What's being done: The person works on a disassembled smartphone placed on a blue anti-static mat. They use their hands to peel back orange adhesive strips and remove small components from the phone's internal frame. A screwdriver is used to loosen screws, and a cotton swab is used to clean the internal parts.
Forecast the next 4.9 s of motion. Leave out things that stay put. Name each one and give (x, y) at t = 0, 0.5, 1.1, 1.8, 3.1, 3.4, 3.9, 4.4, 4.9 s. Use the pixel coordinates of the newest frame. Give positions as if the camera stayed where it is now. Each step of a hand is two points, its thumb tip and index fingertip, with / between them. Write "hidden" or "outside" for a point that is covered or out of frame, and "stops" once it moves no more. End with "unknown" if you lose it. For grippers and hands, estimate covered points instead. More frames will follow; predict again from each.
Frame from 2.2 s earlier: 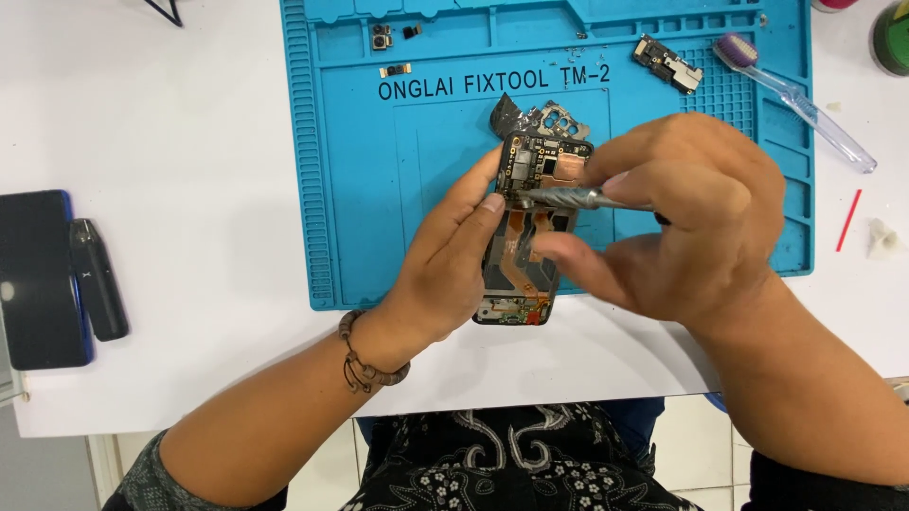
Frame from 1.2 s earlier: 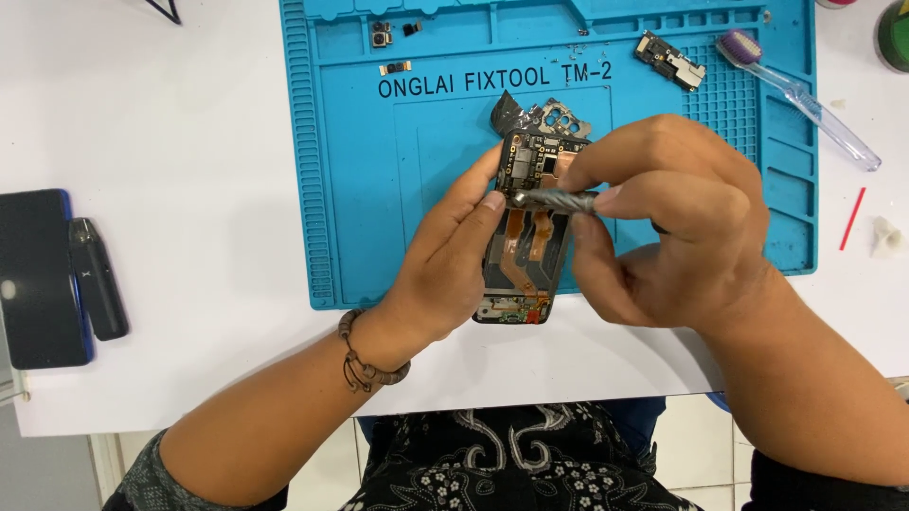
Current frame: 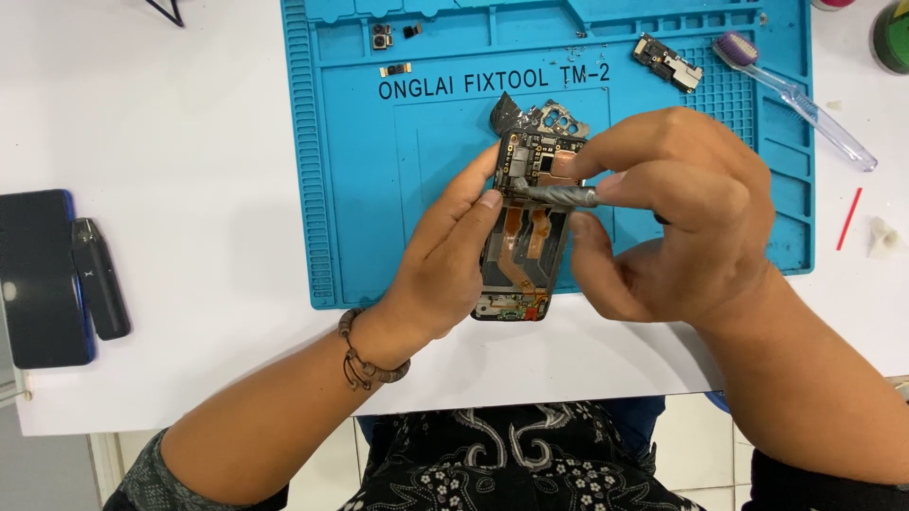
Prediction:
disassembled smartphone: (528, 227) (527, 225) (527, 225) (527, 223) (533, 248) (531, 244) (527, 242) (518, 228) (507, 219)
silver precision screwdriver: (591, 197) (593, 189) (596, 186) (653, 150) (534, 67) (534, 64) (543, 74) (629, 54) (697, 188)
left hand: (493, 191)/(515, 139) (491, 190)/(511, 139) (491, 188)/(517, 139) (486, 187)/(503, 139) (490, 203)/(532, 153) (491, 198)/(533, 153) (486, 196)/(534, 154) (472, 186)/(509, 135) (473, 186)/(503, 134)
right hand: (583, 205)/(618, 188) (590, 193)/(623, 179) (571, 206)/(625, 168) (637, 138)/(708, 128) (545, 91)/(484, 28) (544, 90)/(487, 31) (552, 93)/(488, 35) (649, 73)/outside (704, 205)/(664, 146)

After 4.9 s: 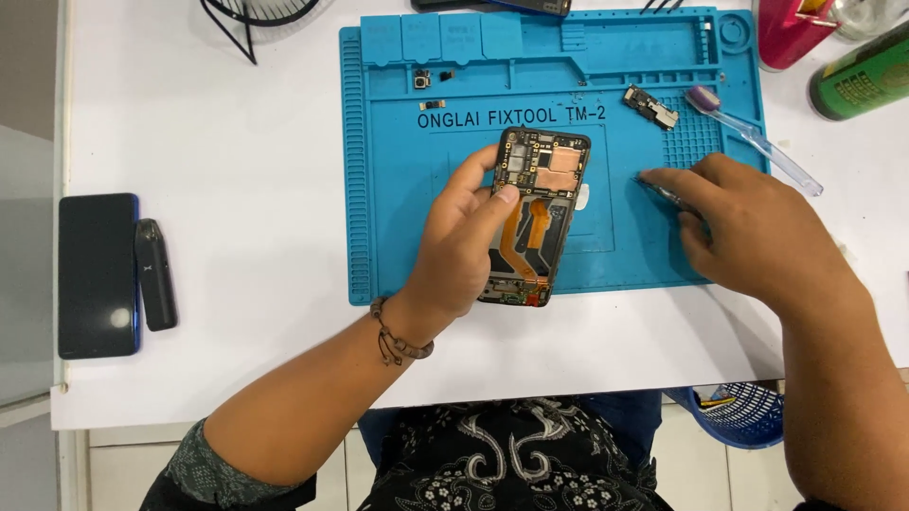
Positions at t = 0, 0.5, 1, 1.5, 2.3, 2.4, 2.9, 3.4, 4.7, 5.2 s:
thin plastic pry pick: (582, 196) (582, 196) (574, 197) (575, 196) (579, 197) (579, 198) (591, 188) (606, 176) (584, 183) (582, 181)
left hand: (509, 186)/(529, 150) (512, 177)/(510, 152) (522, 189)/(508, 150) (528, 198)/(511, 147) (530, 199)/(516, 149) (529, 199)/(518, 150) (528, 200)/(518, 152) (530, 199)/(513, 149) (551, 220)/(534, 160) (545, 219)/(528, 156)
right hand: (688, 216)/(653, 169) (588, 171)/(584, 148) (583, 212)/(590, 196) (581, 200)/(595, 185) (585, 206)/(592, 187) (586, 207)/(593, 189) (594, 216)/(597, 205) (610, 171)/(631, 157) (593, 179)/(609, 174) (593, 179)/(600, 171)

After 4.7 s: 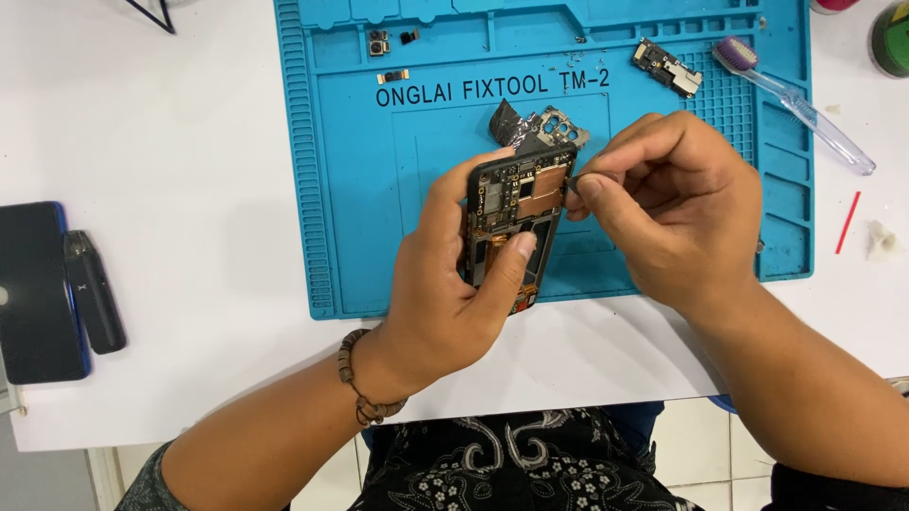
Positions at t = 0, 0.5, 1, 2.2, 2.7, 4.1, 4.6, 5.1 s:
disassembled smartphone: (514, 230) (510, 234) (507, 237) (501, 240) (505, 241) (510, 239) (509, 237) (525, 254)
thin plastic pry pick: (572, 183) (571, 181) (570, 181) (570, 204) (580, 190) (574, 211) (550, 227) (583, 205)
left hand: (527, 239)/(505, 162) (520, 238)/(498, 156) (520, 232)/(498, 145) (506, 216)/(492, 138) (508, 217)/(487, 131) (510, 218)/(499, 133) (509, 226)/(494, 134) (523, 239)/(503, 148)
right hand: (584, 178)/(604, 174) (584, 178)/(592, 168) (582, 182)/(588, 168) (580, 199)/(590, 196) (581, 191)/(593, 184) (587, 194)/(598, 219) (561, 215)/(566, 237) (600, 202)/(611, 202)

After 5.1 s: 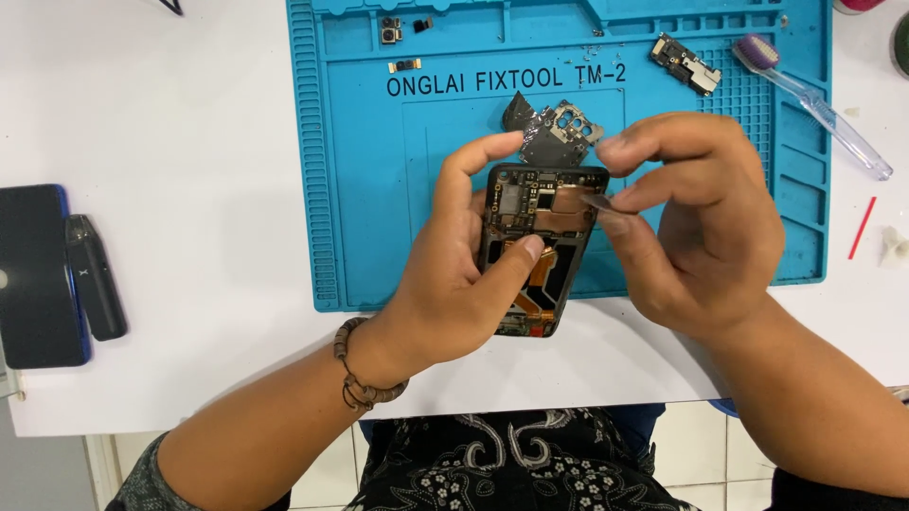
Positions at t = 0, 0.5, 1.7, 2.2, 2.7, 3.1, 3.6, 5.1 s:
disassembled smartphone: (537, 251) (550, 281) (565, 196) (556, 207) (555, 202) (553, 202) (545, 200) (528, 189)
thin plastic pry pick: (599, 203) (593, 176) (691, 112) (701, 157) (708, 162) (719, 160) (732, 158) hidden
left hand: (535, 236)/(518, 143) (554, 265)/(543, 205) (485, 176)/(519, 142) (494, 197)/(514, 173) (495, 201)/(511, 180) (501, 199)/(515, 177) (498, 191)/(511, 170) (480, 168)/(494, 149)
right hand: (617, 200)/(629, 201) (605, 179)/(617, 170) (697, 118)/(705, 113) (717, 148)/(723, 150) (721, 149)/(727, 156) (697, 158)/(663, 162) (768, 149)/(719, 145) (588, 197)/(618, 157)

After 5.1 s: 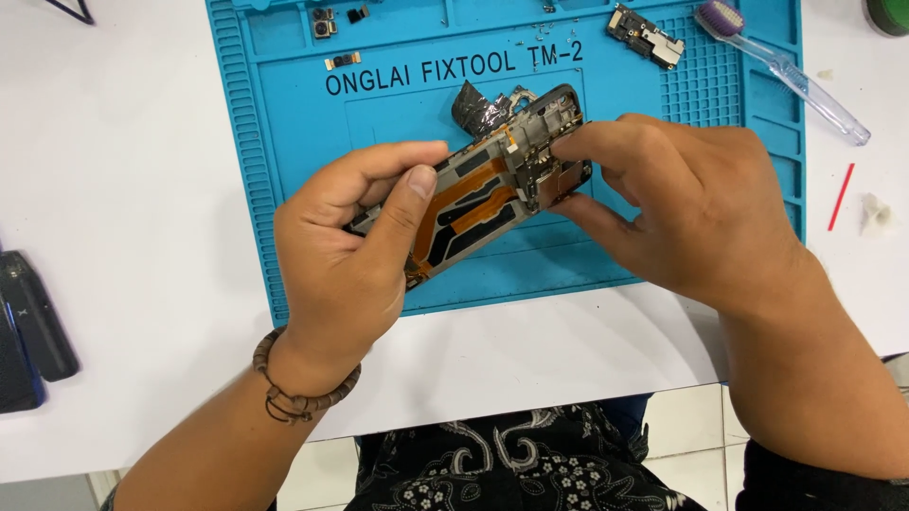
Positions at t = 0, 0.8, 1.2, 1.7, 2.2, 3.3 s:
left hand: (422, 173)/(438, 149) (445, 190)/(460, 163) (443, 185)/(458, 162) (442, 183)/(459, 160) (439, 176)/(456, 159) (430, 172)/(445, 152)
right hand: (552, 190)/(578, 147) (595, 159)/(586, 167) (587, 159)/(581, 168) (583, 157)/(581, 164) (580, 155)/(576, 161) (569, 197)/(560, 156)

